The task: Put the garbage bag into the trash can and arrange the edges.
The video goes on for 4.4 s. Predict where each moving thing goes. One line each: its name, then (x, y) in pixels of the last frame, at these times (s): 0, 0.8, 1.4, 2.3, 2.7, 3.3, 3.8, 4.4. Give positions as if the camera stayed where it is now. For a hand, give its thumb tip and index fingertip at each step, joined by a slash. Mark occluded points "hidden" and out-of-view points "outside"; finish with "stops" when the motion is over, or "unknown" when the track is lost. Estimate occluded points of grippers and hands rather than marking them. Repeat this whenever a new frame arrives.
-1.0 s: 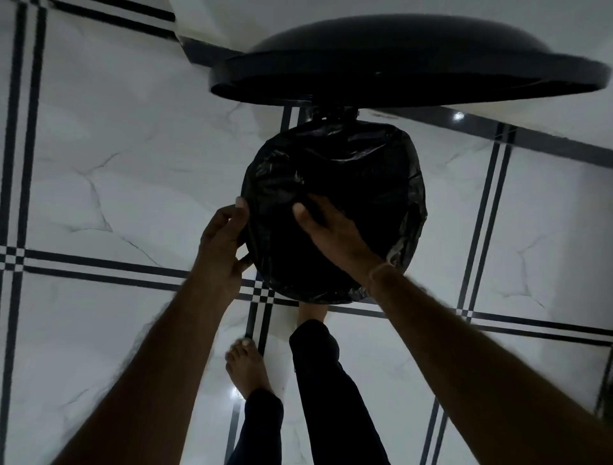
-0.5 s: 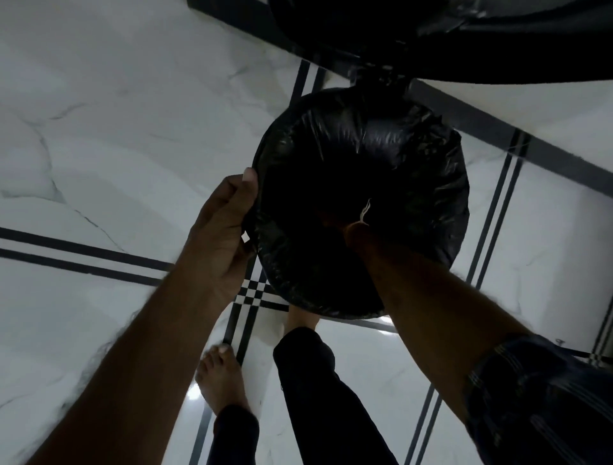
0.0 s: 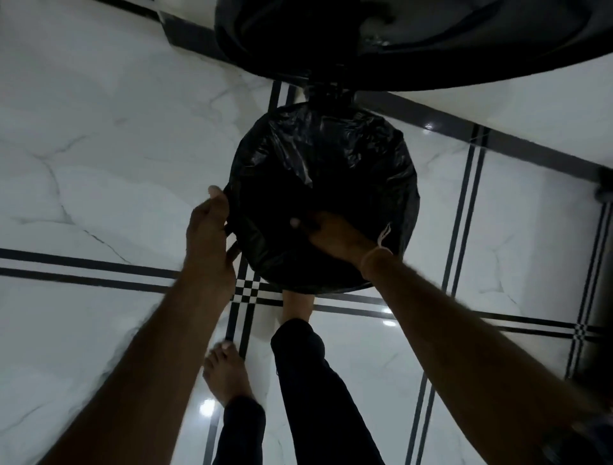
black garbage bag: (323, 197) (329, 199) (331, 198) (328, 194) (327, 195) (336, 195) stops
left hand: (212, 186)/(236, 189) (242, 236)/(261, 235) (245, 249)/(273, 247) (281, 269)/(283, 264) (271, 264)/(281, 258) (241, 222)/(251, 222) (235, 199)/(237, 208) (262, 129)/(265, 154)
right hand: (291, 223)/(294, 218) (315, 238)/(315, 222) (404, 257)/(380, 258) (398, 255)/(380, 257) (410, 253)/(377, 248) (429, 221)/(402, 224) (429, 203)/(412, 223) (417, 145)/(402, 166)

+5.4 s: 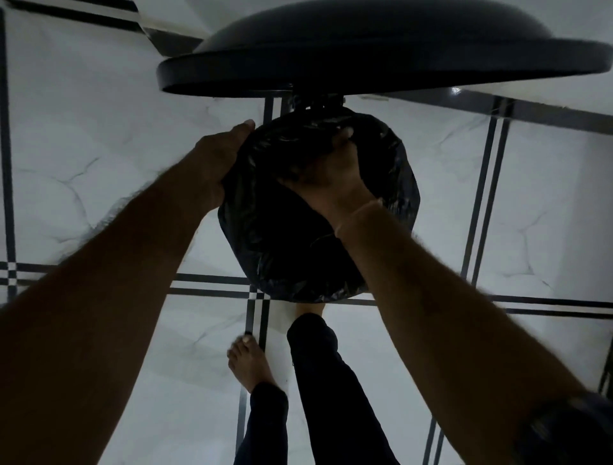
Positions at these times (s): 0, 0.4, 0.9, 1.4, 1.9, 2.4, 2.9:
round black trash can lid: (383, 50) (383, 50) (383, 50) (383, 50) (383, 50) (364, 100) (321, 209)
left hand: (250, 135)/(253, 130) (255, 118)/(257, 131) (233, 146)/(247, 155) (224, 183)/(230, 199) (208, 180)/(222, 193) (155, 98)/(168, 80) (290, 265)/(242, 228)
right hand: (342, 126)/(294, 134) (338, 155)/(335, 155) (398, 145)/(391, 146) (418, 178)/(412, 182) (432, 210)/(419, 217) (547, 113)/(518, 111) (364, 247)/(406, 209)

